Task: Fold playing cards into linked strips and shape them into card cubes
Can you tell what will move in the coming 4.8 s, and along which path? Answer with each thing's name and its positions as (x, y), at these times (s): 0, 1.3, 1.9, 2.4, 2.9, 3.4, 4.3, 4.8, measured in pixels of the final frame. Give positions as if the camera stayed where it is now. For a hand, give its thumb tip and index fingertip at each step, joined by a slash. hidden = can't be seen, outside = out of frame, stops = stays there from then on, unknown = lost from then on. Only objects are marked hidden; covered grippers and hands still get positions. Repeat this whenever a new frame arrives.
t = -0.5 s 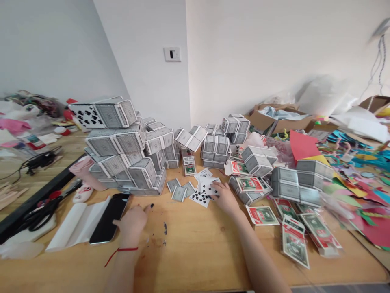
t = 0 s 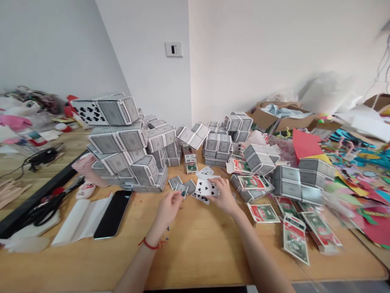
black-suit playing cards: (206, 188) (196, 191) stops
left hand: (181, 196)/(181, 194) (190, 189)/(189, 193) (196, 196)/(195, 200) (192, 191)/(190, 182) (192, 192)/(189, 185) (193, 192)/(193, 192) stops
right hand: (207, 197)/(208, 182) (217, 191)/(209, 187) (204, 196)/(206, 192) (206, 189)/(207, 194) (204, 191)/(206, 195) (203, 193)/(206, 198) stops

